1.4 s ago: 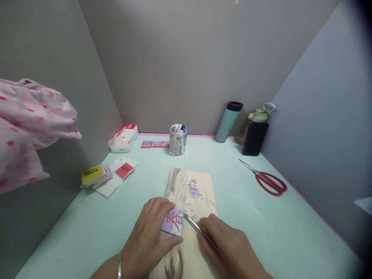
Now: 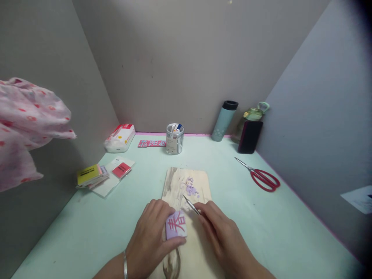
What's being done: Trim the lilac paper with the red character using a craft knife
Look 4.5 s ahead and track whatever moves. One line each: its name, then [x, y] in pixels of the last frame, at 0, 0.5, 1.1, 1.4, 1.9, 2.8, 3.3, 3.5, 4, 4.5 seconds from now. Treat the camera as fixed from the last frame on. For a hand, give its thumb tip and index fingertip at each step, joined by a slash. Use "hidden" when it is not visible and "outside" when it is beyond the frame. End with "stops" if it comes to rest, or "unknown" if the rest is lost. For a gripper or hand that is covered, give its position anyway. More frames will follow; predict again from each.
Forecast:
lilac square with red character: [176, 225] [167, 218] [175, 235] [175, 235] [173, 228] [177, 226] stops
silver craft knife: [194, 207] [201, 195] [204, 199] [205, 214] [196, 217] [189, 223] [188, 224] [188, 224] stops
left hand: [180, 236]/[175, 219] [174, 227]/[165, 210] [184, 252]/[177, 224] [179, 250]/[178, 225] [175, 240]/[176, 219] [176, 237]/[183, 229] stops
right hand: [205, 215]/[193, 210] [204, 215]/[200, 191] [204, 201]/[201, 187] [214, 221]/[199, 210] [213, 231]/[195, 212] [210, 238]/[192, 226] [208, 238]/[191, 230] [208, 240]/[190, 227] [210, 242]/[191, 228] [210, 239]/[192, 221]

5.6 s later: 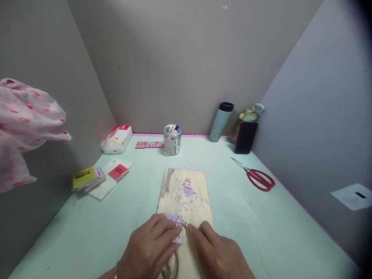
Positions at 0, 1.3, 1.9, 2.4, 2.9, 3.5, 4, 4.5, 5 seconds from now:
silver craft knife: [186, 225] [186, 224] [186, 223] [185, 222] [185, 222] [183, 212] [185, 211] [178, 205] [196, 207]
right hand: [206, 245]/[189, 232] [206, 245]/[190, 227] [207, 244]/[191, 235] [205, 243]/[190, 233] [204, 242]/[190, 235] [199, 233]/[186, 224] [184, 218]/[186, 224] [185, 214]/[182, 217] [203, 213]/[193, 214]

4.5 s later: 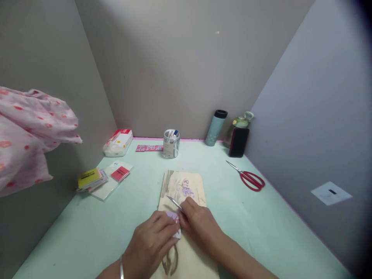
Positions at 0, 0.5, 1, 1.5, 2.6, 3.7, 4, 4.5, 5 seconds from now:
silver craft knife: [177, 205] [194, 205] [186, 221] [187, 221] [186, 220] [187, 223] [186, 221] [181, 218] [181, 218]
right hand: [184, 212]/[181, 216] [201, 210]/[191, 211] [200, 230]/[190, 229] [201, 230]/[189, 228] [202, 230]/[188, 225] [197, 229]/[185, 230] [201, 233]/[187, 231] [197, 235]/[183, 225] [189, 229]/[183, 225]

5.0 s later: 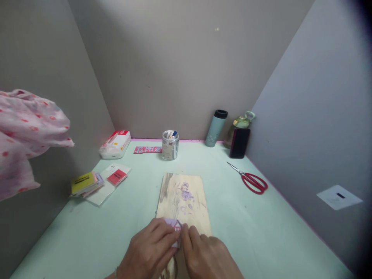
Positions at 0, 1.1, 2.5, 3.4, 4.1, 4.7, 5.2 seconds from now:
silver craft knife: [180, 225] [182, 215] [188, 225] [185, 227] stops
right hand: [189, 238]/[183, 233] [182, 222]/[186, 229] [202, 233]/[188, 228] [206, 240]/[190, 235] [206, 240]/[189, 232] [204, 243]/[188, 235] [205, 241]/[188, 231]

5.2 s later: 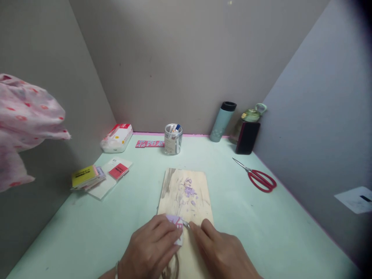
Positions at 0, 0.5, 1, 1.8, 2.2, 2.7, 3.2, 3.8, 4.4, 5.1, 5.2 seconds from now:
silver craft knife: [187, 225] [187, 224] [188, 223] [193, 215] [182, 211] [192, 202] [199, 210] [195, 219] [190, 232] [187, 231] [186, 230]
left hand: [177, 240]/[183, 233] [176, 239]/[184, 234] [177, 239]/[183, 234] [177, 241]/[185, 235] [177, 243]/[187, 234] [176, 242]/[185, 236] [177, 243]/[179, 223] [162, 238]/[171, 207] [167, 233]/[171, 209] [166, 230]/[172, 208] [166, 230]/[172, 209]
right hand: [209, 240]/[191, 229] [207, 240]/[189, 224] [210, 242]/[191, 224] [190, 218]/[191, 227] [184, 216]/[184, 224] [196, 208]/[192, 212] [201, 216]/[195, 219] [206, 223]/[191, 216] [202, 235]/[197, 241] [199, 232]/[193, 236] [199, 232]/[193, 238]

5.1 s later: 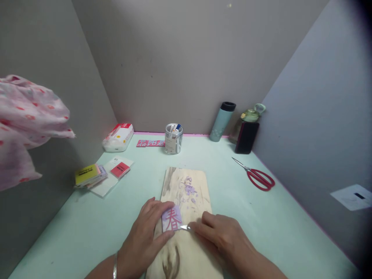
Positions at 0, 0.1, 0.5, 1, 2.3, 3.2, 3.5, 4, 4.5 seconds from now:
silver craft knife: [187, 227] [187, 227] [187, 228] [187, 228] [188, 228] [187, 226] [187, 226] [197, 228] [191, 227]
right hand: [199, 228]/[193, 233] [199, 228]/[193, 234] [200, 231]/[194, 236] [199, 231]/[195, 237] [203, 229]/[196, 235] [201, 229]/[196, 236] [202, 226]/[195, 234] [198, 232]/[179, 224] [197, 236]/[182, 227]

